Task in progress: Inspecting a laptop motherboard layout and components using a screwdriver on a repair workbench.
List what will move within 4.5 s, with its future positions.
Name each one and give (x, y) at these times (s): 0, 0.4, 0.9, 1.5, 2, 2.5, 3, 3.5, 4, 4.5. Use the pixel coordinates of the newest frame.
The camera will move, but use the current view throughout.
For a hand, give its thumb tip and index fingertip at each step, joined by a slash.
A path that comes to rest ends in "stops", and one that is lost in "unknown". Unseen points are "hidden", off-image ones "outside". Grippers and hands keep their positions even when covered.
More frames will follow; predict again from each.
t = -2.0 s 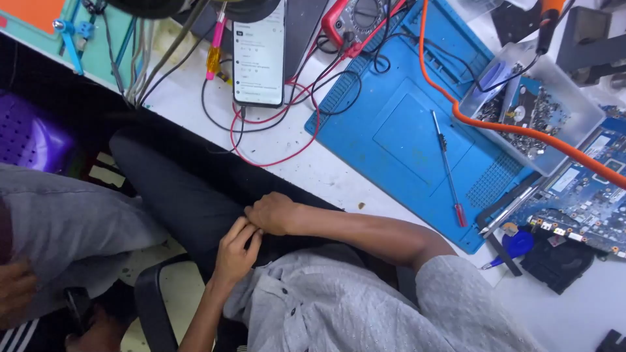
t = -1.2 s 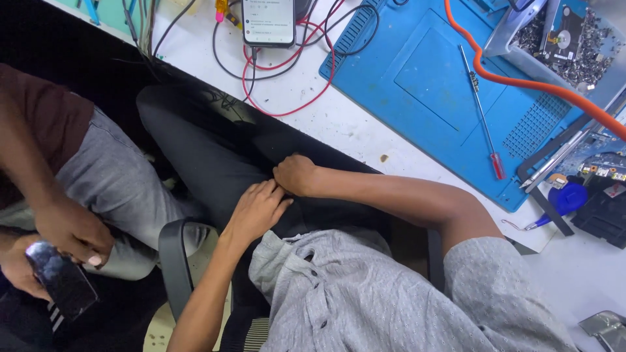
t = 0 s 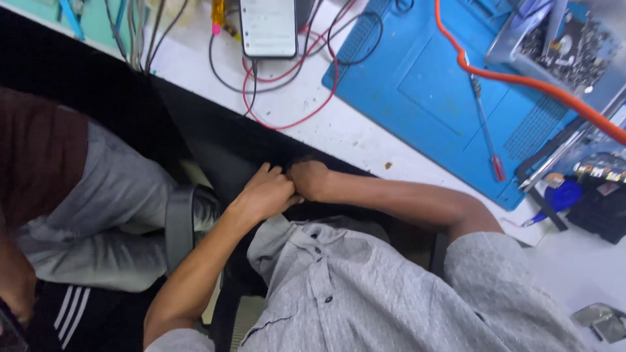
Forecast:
red-handled screwdriver: (483, 119) (483, 119) (483, 119) (445, 134) (401, 141) (385, 144) (368, 151) (359, 151) stops
left hand: (299, 201)/(285, 195) (304, 205)/(289, 192) (331, 219)/(343, 197) (337, 204)/(351, 187) (373, 161)/(375, 116) (375, 126)/(385, 131) (333, 155)/(343, 153) (332, 160)/(338, 155) (331, 158)/(338, 149) (327, 153)/(338, 143)
right hand: (294, 176)/(300, 178) (291, 170)/(292, 164) (375, 196)/(369, 159) (471, 150)/(473, 149) (430, 154)/(421, 155) (402, 159)/(404, 159) (379, 165)/(384, 165) (359, 172)/(368, 170) (362, 165)/(374, 165) (364, 162)/(373, 162)

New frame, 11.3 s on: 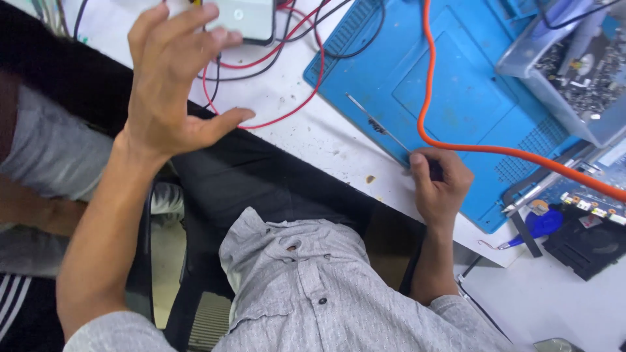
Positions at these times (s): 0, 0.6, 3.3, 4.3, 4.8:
red-handled screwdriver: (394, 139) (473, 166) (496, 187) stops
blue laptop motherboard: (595, 186) (595, 186) hidden (339, 157) (343, 143)
left hand: (256, 111)/(222, 40) (320, 214)/(330, 210) (324, 244)/(346, 226) (329, 214)/(302, 233) (331, 204)/(315, 224)
right hand: (417, 151)/(414, 157) (450, 153)/(459, 156) unknown

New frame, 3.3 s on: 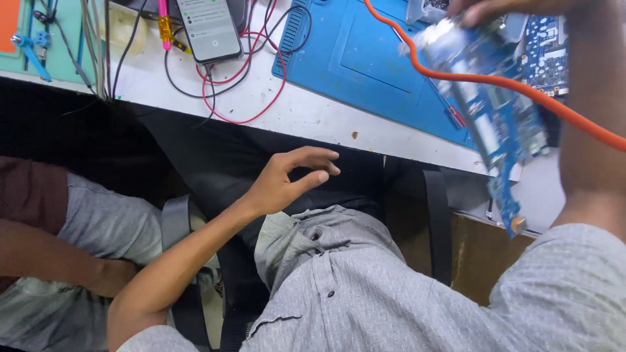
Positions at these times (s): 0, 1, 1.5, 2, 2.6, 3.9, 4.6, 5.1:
blue laptop motherboard: hidden (330, 154) (329, 142) (335, 150) (371, 179) (368, 187) (341, 176) (341, 169)
left hand: (327, 177)/(339, 158) (328, 170)/(314, 197) (327, 162)/(321, 186) (330, 164)/(316, 186) (349, 209)/(315, 224) (337, 210)/(338, 212) (329, 197)/(291, 214) (328, 189)/(322, 206)

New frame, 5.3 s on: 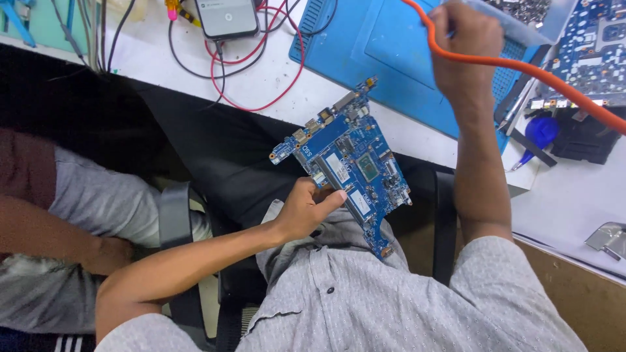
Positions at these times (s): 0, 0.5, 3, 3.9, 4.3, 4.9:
blue laptop motherboard: (354, 166) (358, 181) (328, 146) (338, 149) (330, 147) (335, 151)
left hand: (347, 193)/(315, 211) (344, 211)/(318, 221) (317, 184)/(313, 196) (333, 182)/(299, 202) (322, 183)/(308, 200) (328, 183)/(297, 201)
right hand: (441, 10)/(429, 26) (253, 58)/(252, 61) unknown

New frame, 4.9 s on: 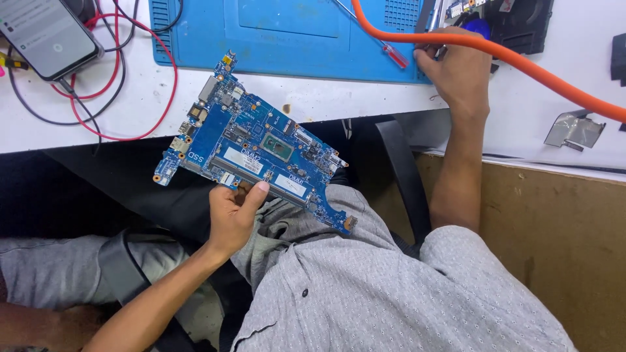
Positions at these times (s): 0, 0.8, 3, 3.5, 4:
blue laptop motherboard: (259, 149) (255, 149) (243, 134) (238, 107) (257, 78)
left hand: (264, 185)/(239, 215) (258, 189)/(259, 204) (266, 163)/(274, 167) (247, 120)/(258, 119) (258, 98)/(265, 77)
right hand: (417, 52)/(425, 45) outside outside unknown

